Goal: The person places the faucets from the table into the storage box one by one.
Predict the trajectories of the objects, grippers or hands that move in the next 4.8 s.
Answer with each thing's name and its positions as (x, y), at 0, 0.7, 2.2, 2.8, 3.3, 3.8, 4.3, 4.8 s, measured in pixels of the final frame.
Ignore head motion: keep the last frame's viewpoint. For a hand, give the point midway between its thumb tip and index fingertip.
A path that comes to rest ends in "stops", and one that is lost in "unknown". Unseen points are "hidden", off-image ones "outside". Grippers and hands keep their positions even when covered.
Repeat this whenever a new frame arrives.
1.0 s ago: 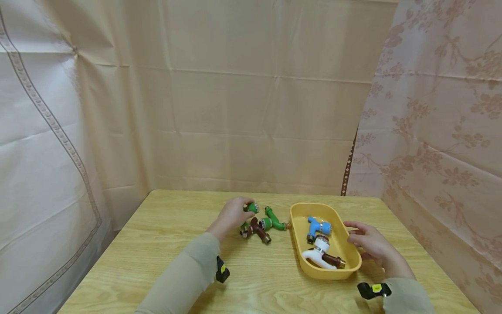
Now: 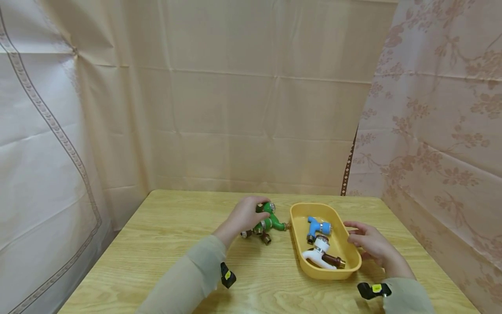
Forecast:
green faucet: (266, 208) (272, 210) (289, 215) (304, 219) (312, 222) (315, 221) (314, 217) (310, 219)
left hand: (271, 207) (277, 209) (296, 212) (312, 217) (320, 219) (324, 218) (322, 213) (318, 216)

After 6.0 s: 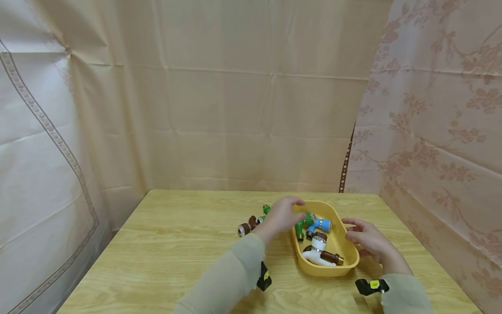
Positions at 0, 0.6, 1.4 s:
left hand: (307, 210) (297, 199) (276, 195)

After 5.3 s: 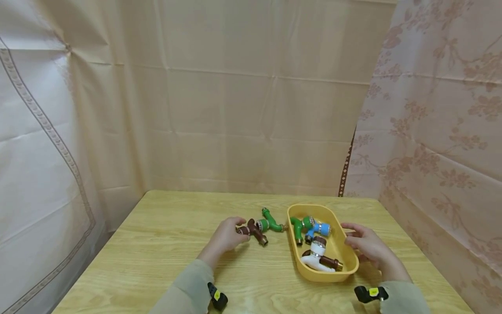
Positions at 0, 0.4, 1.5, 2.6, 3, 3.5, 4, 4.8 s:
brown faucet: (253, 229) (253, 230) (252, 229) (253, 219) (253, 215) (253, 214) (257, 216) (274, 221)
left hand: (249, 229) (249, 232) (248, 231) (250, 221) (249, 217) (248, 216) (253, 217) (270, 222)

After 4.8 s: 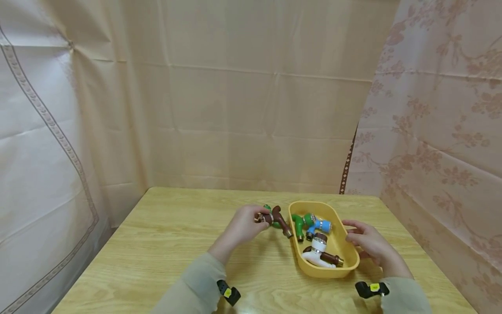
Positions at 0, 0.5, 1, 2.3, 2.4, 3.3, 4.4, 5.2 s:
brown faucet: (275, 217) (288, 218) (298, 217) (321, 219) (321, 219) (328, 233) (319, 234) (317, 233)
left hand: (271, 219) (284, 219) (293, 217) (317, 218) (318, 219) (328, 224) (326, 215) (311, 203)

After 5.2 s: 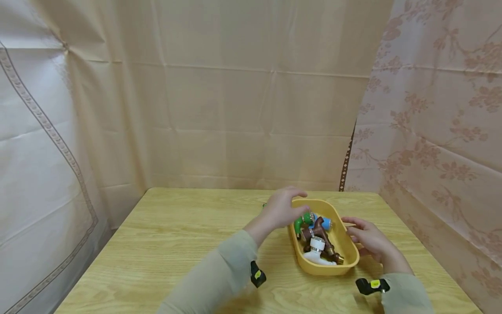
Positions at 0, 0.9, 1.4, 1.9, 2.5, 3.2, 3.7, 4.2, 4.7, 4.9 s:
left hand: (310, 201) (287, 191) (279, 190) (273, 194) (270, 201) (268, 211) (268, 216) stops

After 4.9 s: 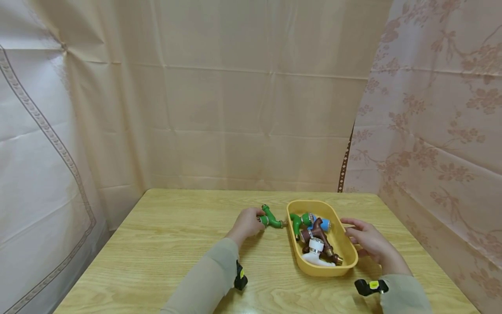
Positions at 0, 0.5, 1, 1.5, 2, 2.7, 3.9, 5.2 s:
green faucet: (271, 219) (270, 219) (269, 218) (268, 216) (268, 212) (270, 205) (275, 197) (299, 210)
left hand: (266, 219) (266, 218) (265, 218) (263, 216) (263, 213) (266, 205) (269, 198) (293, 209)

